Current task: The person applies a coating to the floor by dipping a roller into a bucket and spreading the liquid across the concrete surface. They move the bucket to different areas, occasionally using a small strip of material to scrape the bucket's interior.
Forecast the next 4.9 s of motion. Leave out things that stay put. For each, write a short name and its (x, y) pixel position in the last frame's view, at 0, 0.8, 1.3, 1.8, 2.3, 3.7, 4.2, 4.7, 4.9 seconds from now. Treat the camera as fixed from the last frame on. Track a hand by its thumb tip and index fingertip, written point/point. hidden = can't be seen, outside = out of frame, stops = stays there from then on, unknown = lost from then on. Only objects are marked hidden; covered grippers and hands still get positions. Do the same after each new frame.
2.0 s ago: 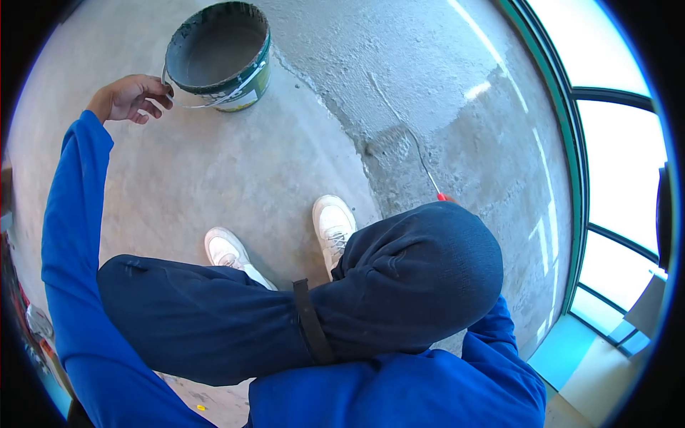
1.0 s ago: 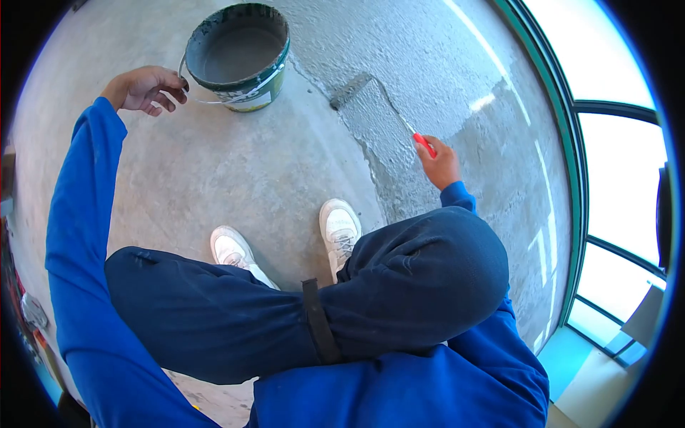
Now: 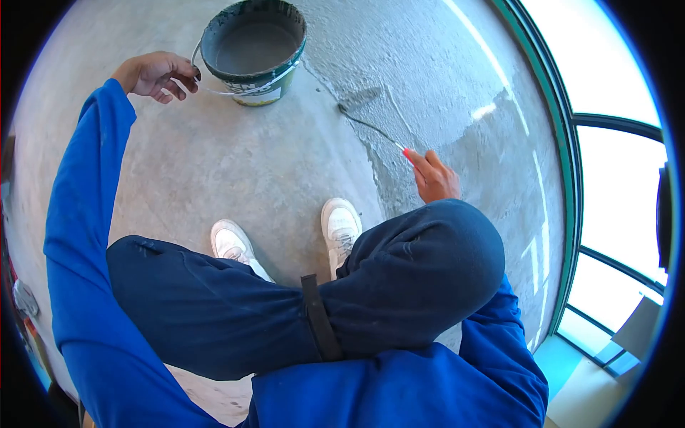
small paint roller with red handle: (378, 129) (397, 158) (398, 163) (400, 187) (395, 199) (431, 131) (415, 115) (451, 203) (438, 168)
right hand: (418, 168)/(411, 153) (425, 201)/(428, 185) (429, 207)/(430, 191) (439, 234)/(443, 219) (421, 245)/(425, 230) (456, 164)/(454, 151) (442, 147)/(439, 135) (472, 239)/(472, 227) (462, 205)/(461, 193)

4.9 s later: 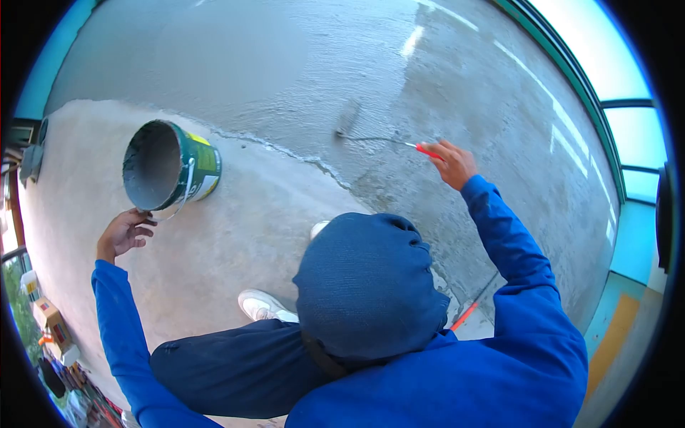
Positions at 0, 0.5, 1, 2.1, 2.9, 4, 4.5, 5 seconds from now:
small paint roller with red handle: (384, 139) (273, 94) (413, 173) (334, 151) (314, 130) (312, 128) (296, 123) (305, 122)
right hand: (433, 158)/(424, 147) (316, 95)/(307, 88) (460, 197)/(452, 184) (392, 168)/(378, 157) (359, 153)/(354, 158) (354, 152)/(353, 150) (343, 150)/(344, 146) (341, 149)/(341, 149)

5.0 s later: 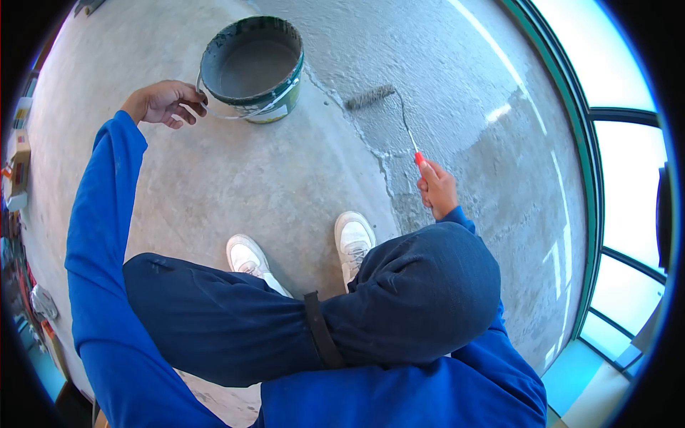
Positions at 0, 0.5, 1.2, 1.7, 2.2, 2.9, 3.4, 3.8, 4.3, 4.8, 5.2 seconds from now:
small paint roller with red handle: (406, 122) (359, 67) (384, 88) (393, 97) (453, 214) (446, 210) (434, 162) (391, 79) (449, 178) (375, 66) (405, 116)
right hand: (423, 163)/(417, 163) (381, 99)/(378, 103) (410, 123)/(405, 128) (421, 130)/(415, 136) (467, 256)/(459, 255) (460, 248)/(453, 245) (452, 198)/(446, 197) (412, 111)/(407, 117) (469, 217)/(461, 218) (396, 96)/(393, 101) (428, 152)/(425, 153)

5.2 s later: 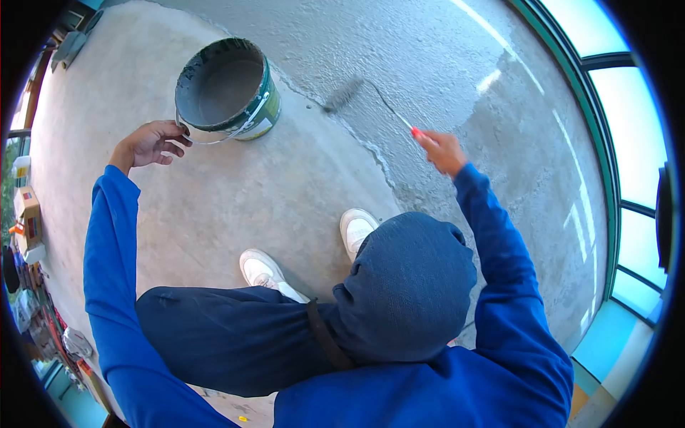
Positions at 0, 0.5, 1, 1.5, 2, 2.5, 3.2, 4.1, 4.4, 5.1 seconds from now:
small paint roller with red handle: (386, 104) (389, 107) (327, 46) (456, 163) (443, 114) (319, 39) (383, 96) (452, 191) (420, 134) (425, 142)
right hand: (417, 136)/(416, 137) (419, 141)/(418, 145) (353, 63)/(356, 74) (485, 199)/(479, 202) (472, 144)/(465, 151) (348, 56)/(348, 65) (418, 125)/(416, 129) (475, 232)/(470, 231) (444, 173)/(444, 171) (453, 177)/(449, 179)

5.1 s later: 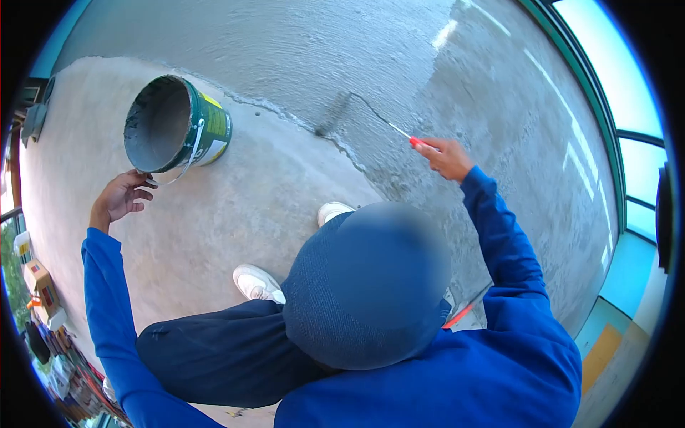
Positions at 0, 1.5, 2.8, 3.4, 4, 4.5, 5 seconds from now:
small paint roller with red handle: (380, 117) (434, 156) (382, 85) (405, 76) (307, 28) (460, 134) (335, 68)
right hand: (419, 147)/(417, 149) (468, 189)/(463, 192) (425, 110)/(421, 117) (442, 102)/(439, 112) (340, 37)/(343, 50) (496, 165)/(492, 176) (377, 84)/(380, 97)

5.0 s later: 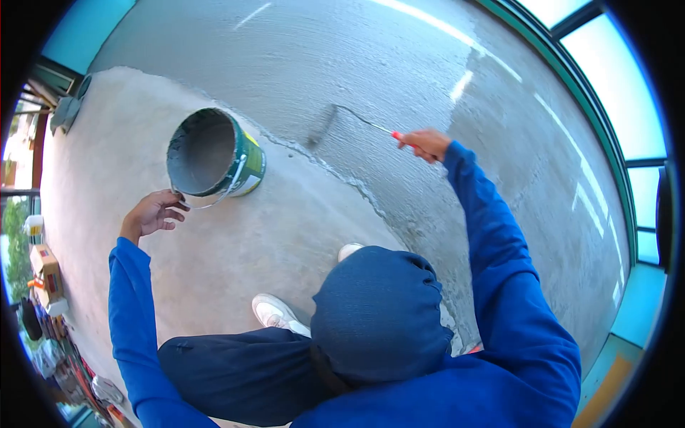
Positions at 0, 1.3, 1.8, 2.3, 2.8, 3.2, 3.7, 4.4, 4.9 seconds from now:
green bucket with wire handle: (215, 154) (204, 135) (143, 220) hidden hidden hidden hidden (632, 103) (625, 79)
small paint roller with red handle: (364, 120) (582, 327) hidden hidden hidden hidden hidden hidden hidden
left hand: (178, 196)/(182, 200) (178, 132)/(175, 142) (71, 143)/(60, 165) unknown
right hand: (400, 137)/(402, 148) (587, 363)/(577, 377) unknown

